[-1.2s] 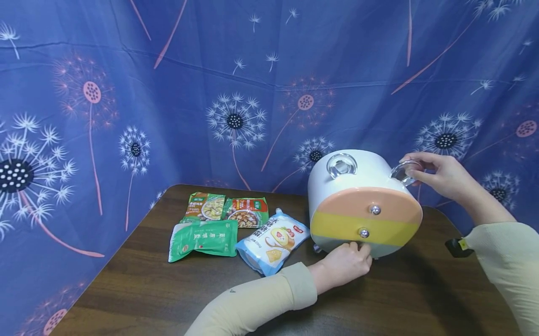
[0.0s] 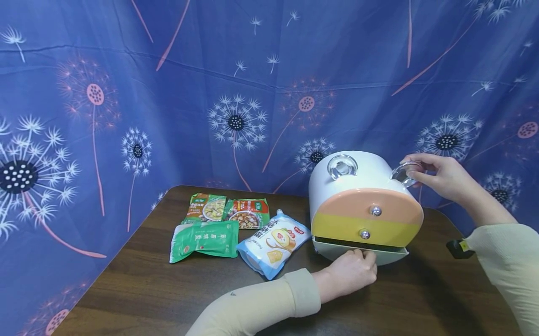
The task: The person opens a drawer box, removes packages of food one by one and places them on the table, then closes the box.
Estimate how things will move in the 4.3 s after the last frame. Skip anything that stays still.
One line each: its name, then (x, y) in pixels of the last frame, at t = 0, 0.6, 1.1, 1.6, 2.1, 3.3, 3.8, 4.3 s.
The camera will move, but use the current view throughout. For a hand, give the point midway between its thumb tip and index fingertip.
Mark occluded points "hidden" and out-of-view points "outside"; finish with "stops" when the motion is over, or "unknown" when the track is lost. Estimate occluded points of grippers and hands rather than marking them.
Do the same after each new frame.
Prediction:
pale green drawer: (362, 253) (364, 259) (364, 262) (366, 266) (367, 269) stops
left hand: (377, 263) (382, 275) (384, 280) (385, 290) (388, 297) (408, 301) (400, 278) (391, 278)

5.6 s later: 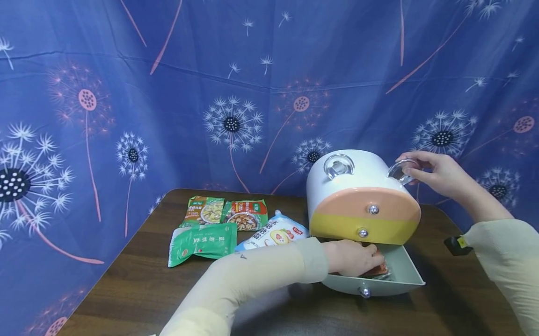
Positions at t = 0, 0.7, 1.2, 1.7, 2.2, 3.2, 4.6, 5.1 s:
clear packet of orange-red snack: (358, 260) (357, 259) (357, 259) (358, 259) (357, 259) (358, 260) (365, 276) (349, 272)
left hand: (381, 267) (382, 262) (381, 267) (382, 270) (386, 266) (388, 266) (409, 281) (384, 277)

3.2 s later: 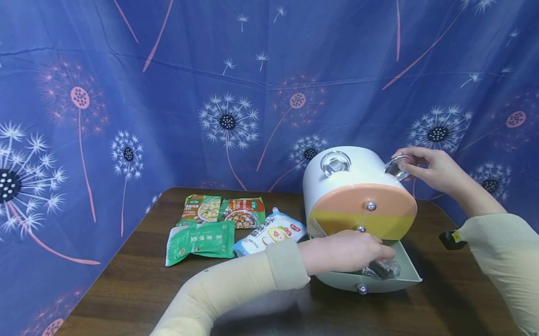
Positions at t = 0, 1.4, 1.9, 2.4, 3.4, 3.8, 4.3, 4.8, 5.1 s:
clear packet of orange-red snack: (358, 254) (370, 264) (355, 253) (323, 235) (244, 228) (212, 242) (198, 244) (190, 254) (190, 258)
left hand: (387, 262) (409, 275) (384, 272) (338, 252) (252, 243) (222, 252) (207, 258) (206, 270) (211, 279)

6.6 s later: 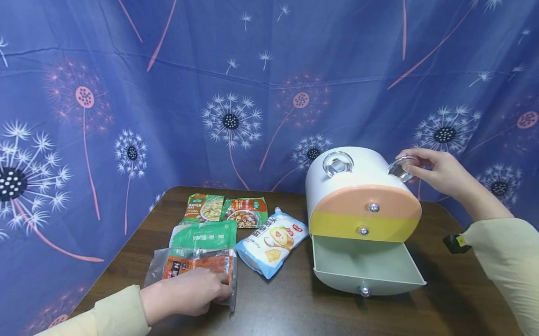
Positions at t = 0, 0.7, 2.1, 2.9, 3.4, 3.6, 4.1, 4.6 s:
left hand: (218, 307) (259, 275) (341, 277) (372, 297) (382, 309) (385, 309) (390, 312) (382, 309)

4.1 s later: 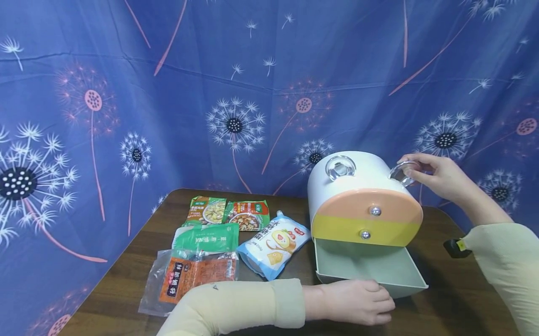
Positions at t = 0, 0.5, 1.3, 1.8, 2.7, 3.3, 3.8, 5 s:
pale green drawer: (367, 270) (366, 269) (365, 266) (364, 263) (362, 255) (361, 253) stops
left hand: (392, 316) (384, 313) (382, 300) (382, 292) (380, 275) (377, 268) (376, 266) (373, 260)

